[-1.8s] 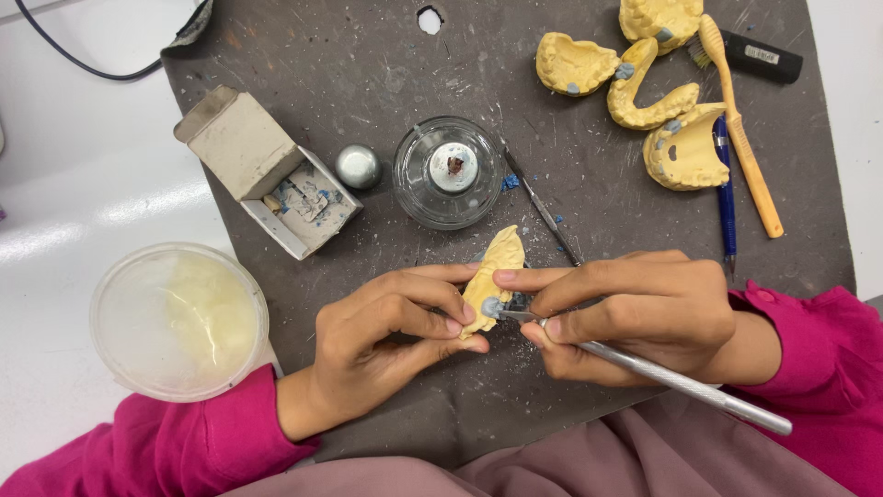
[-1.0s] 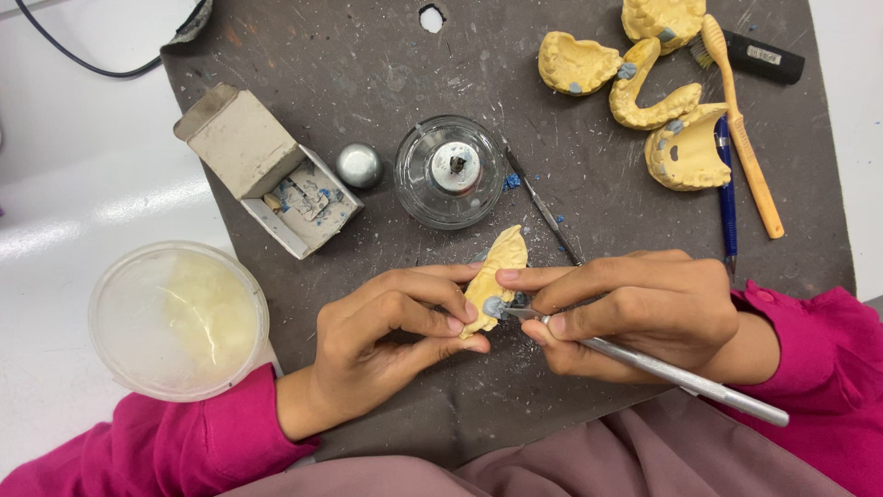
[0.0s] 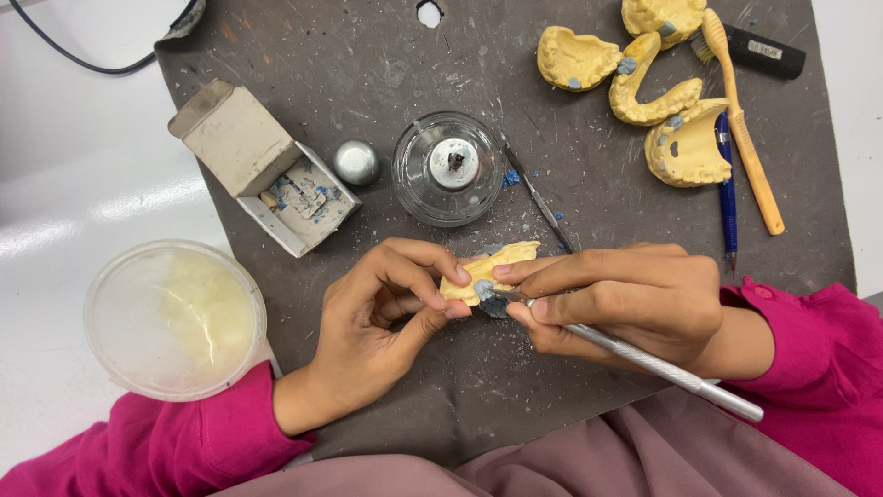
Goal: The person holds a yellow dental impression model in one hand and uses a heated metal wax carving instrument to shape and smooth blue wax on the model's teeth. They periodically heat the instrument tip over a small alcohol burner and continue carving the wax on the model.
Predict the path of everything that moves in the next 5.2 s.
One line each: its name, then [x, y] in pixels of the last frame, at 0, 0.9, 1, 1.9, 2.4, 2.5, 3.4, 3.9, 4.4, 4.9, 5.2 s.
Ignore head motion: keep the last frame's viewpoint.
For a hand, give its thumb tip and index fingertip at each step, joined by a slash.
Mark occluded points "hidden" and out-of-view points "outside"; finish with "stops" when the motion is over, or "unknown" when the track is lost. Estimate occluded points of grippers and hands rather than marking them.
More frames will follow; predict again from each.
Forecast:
yellow dental model with blue wax tooth: [488, 272] [490, 278] [489, 278] [476, 308] [447, 312] [449, 314] [445, 319] stops
silver craft knife: [632, 355] [642, 350] [644, 353] [628, 353] [588, 363] [583, 366] [578, 370] [577, 365] [580, 366] stops
left hand: [453, 303]/[435, 291] [451, 301]/[432, 292] [447, 297]/[429, 284] [445, 278]/[459, 253] [431, 258]/[481, 263] [438, 258]/[481, 264] [433, 251]/[474, 271] [430, 249]/[477, 273] stops
right hand: [518, 321]/[535, 305] [518, 317]/[537, 302] [521, 316]/[540, 302] [519, 329]/[543, 313] [495, 331]/[523, 320] [494, 335]/[511, 324] [482, 327]/[504, 322] stops

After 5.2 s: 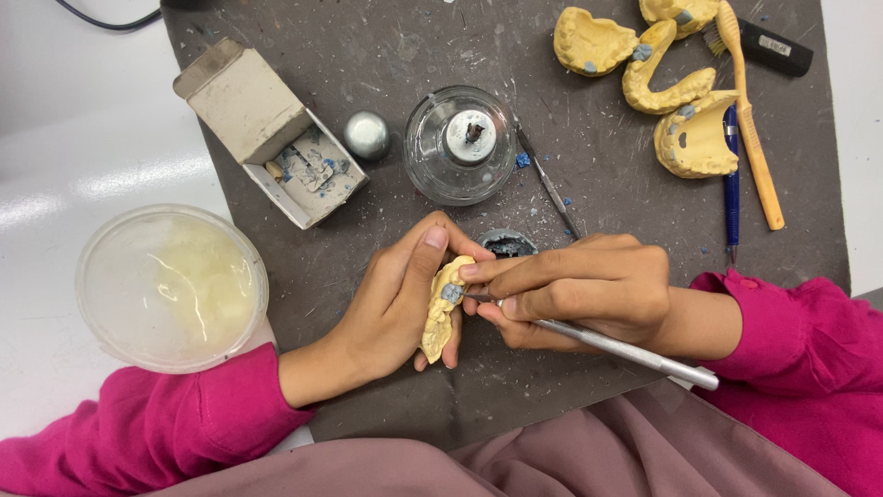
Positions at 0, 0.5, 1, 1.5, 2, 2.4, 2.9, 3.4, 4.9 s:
yellow dental model with blue wax tooth: [444, 306] [443, 307] [435, 282] [431, 253] [442, 256] [444, 259] [442, 260] [443, 261] [452, 270]
silver craft knife: [593, 340] [599, 342] [617, 167] [608, 155] stops
orange toothbrush: [746, 116] [746, 116] [746, 116] [741, 120] [777, 96] [549, 245] [550, 242] [534, 255] [583, 249]
left hand: [433, 230]/[482, 262] [432, 230]/[482, 262] [418, 232]/[478, 240] [447, 264]/[462, 204] [455, 262]/[484, 216] [456, 268]/[490, 217] [451, 272]/[487, 220] [459, 278]/[489, 218] [469, 288]/[488, 236]
right hand: [486, 316]/[505, 300] [486, 314]/[507, 305] [565, 239]/[609, 206] [730, 124]/[767, 111] [757, 130]/[774, 98] [570, 252]/[550, 227] [563, 243]/[551, 228] [554, 253]/[544, 236] [601, 253]/[592, 233]

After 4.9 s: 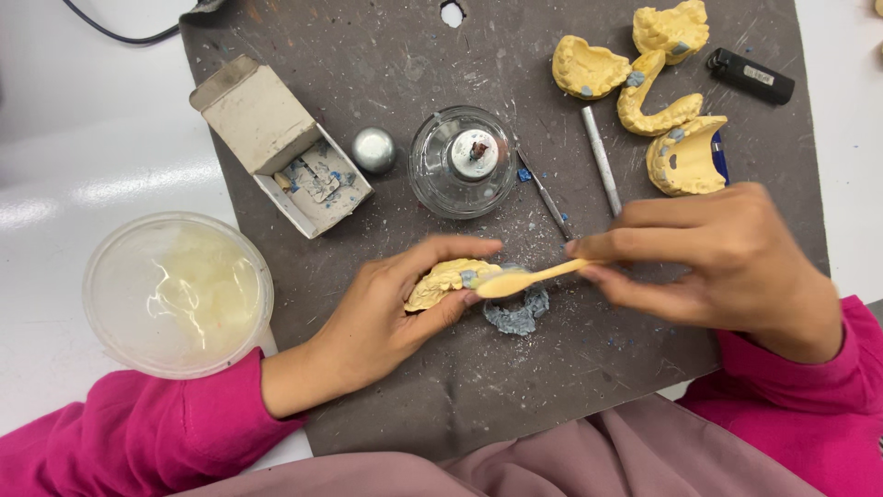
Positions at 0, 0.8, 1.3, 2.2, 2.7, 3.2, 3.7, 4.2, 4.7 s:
yellow dental model with blue wax tooth: [450, 282] [467, 271] [458, 283] [446, 285] [443, 286] [460, 298] [457, 288] [452, 271] [449, 277]
orange toothbrush: [579, 262] [666, 199] [644, 164] [582, 130] stops
thin metal wax carver: [557, 218] [557, 218] [557, 218] [559, 214] [648, 252] [716, 239] [589, 345] [606, 281] [605, 207]
left hand: [466, 300]/[485, 249] [465, 284]/[485, 242] [447, 265]/[475, 259] [471, 305]/[444, 255] [463, 301]/[445, 259] [459, 301]/[497, 266] [471, 311]/[499, 250] [446, 308]/[469, 211] [465, 295]/[486, 234]
right hand: [595, 267]/[587, 248] [644, 198]/[662, 146] [599, 229]/[622, 196] [563, 241]/[584, 211] [661, 249]/[641, 258] [766, 241]/[664, 269] [531, 330]/[569, 318] [550, 280]/[580, 260] [581, 191]/[609, 165]

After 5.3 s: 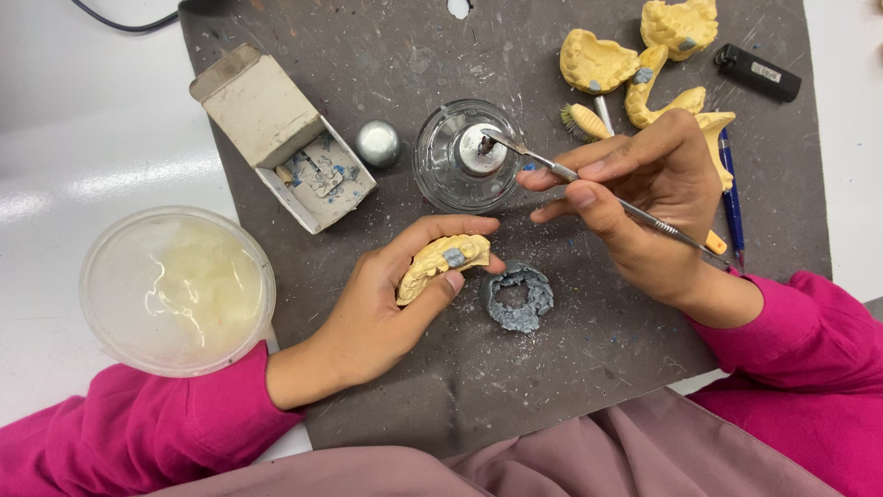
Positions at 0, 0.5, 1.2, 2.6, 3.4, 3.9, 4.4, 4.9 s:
yellow dental model with blue wax tooth: [443, 264] [443, 264] [448, 268] [461, 289] [459, 285] [457, 266] [461, 262] [467, 268]
thin metal wax carver: [610, 202] [611, 200] [611, 201] [577, 152] [565, 147] [605, 128] [610, 124] [671, 231]
left hand: [460, 276]/[487, 229] [464, 275]/[488, 231] [460, 270]/[497, 240] [477, 306]/[509, 250] [472, 299]/[504, 252] [464, 286]/[494, 220] [460, 277]/[494, 223] [473, 295]/[496, 222]
right hand: [586, 185]/[615, 158] [590, 186]/[624, 157] [587, 186]/[619, 156] [578, 145]/[553, 192] [565, 143]/[543, 187] [651, 107]/[598, 125] [626, 122]/[590, 116] [582, 242]/[625, 215]

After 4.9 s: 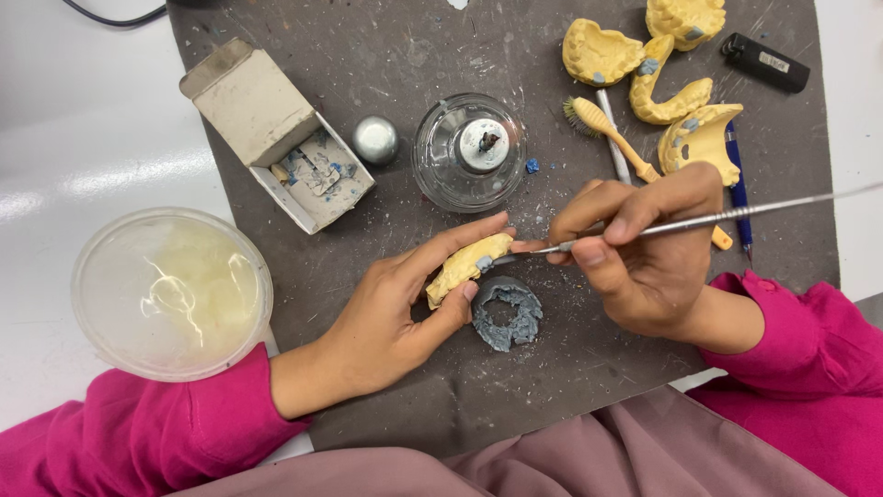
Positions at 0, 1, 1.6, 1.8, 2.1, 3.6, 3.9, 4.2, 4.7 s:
thin metal wax carver: [676, 226] [681, 281] [681, 283] [680, 284] [680, 283] [677, 292] [674, 294] [679, 296] [680, 302]
right hand: [585, 238]/[629, 211] [561, 279]/[594, 275] [561, 275]/[597, 273] [558, 277]/[596, 273] [558, 279]/[593, 269] [555, 291]/[583, 282] [553, 291]/[587, 280] stops

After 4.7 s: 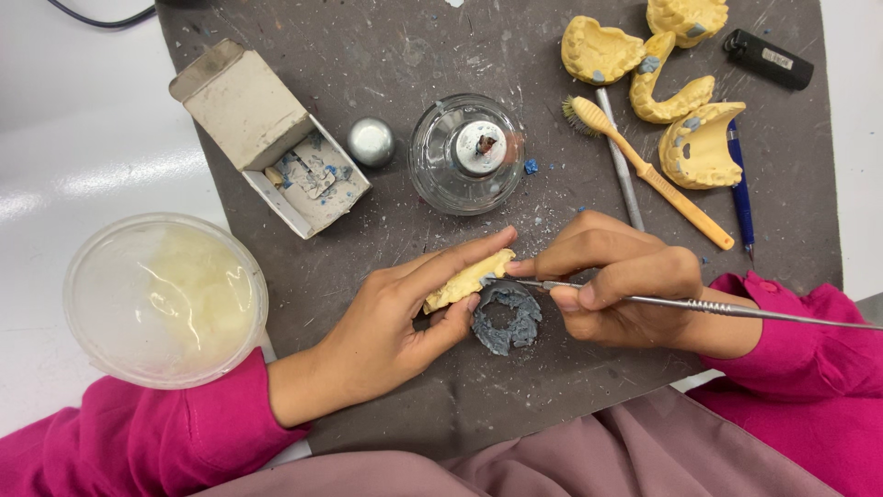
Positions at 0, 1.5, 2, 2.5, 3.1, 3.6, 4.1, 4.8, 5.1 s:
yellow dental model with blue wax tooth: [469, 279] [464, 272] [462, 266] stops
thin metal wax carver: [682, 304] [598, 144] [604, 176] [586, 172] [582, 171] [608, 133] [600, 123] [598, 167] [589, 170]
left hand: [476, 307]/[505, 232] [474, 297]/[498, 232] [466, 289]/[494, 230] [483, 317]/[494, 233] stops
right hand: [554, 291]/[593, 284] [600, 148]/[590, 137] [590, 203]/[597, 173] [562, 214]/[569, 187] [554, 213]/[565, 191] [608, 134]/[616, 128] [608, 126]/[611, 118] [578, 198]/[583, 179] [561, 209]/[570, 193]

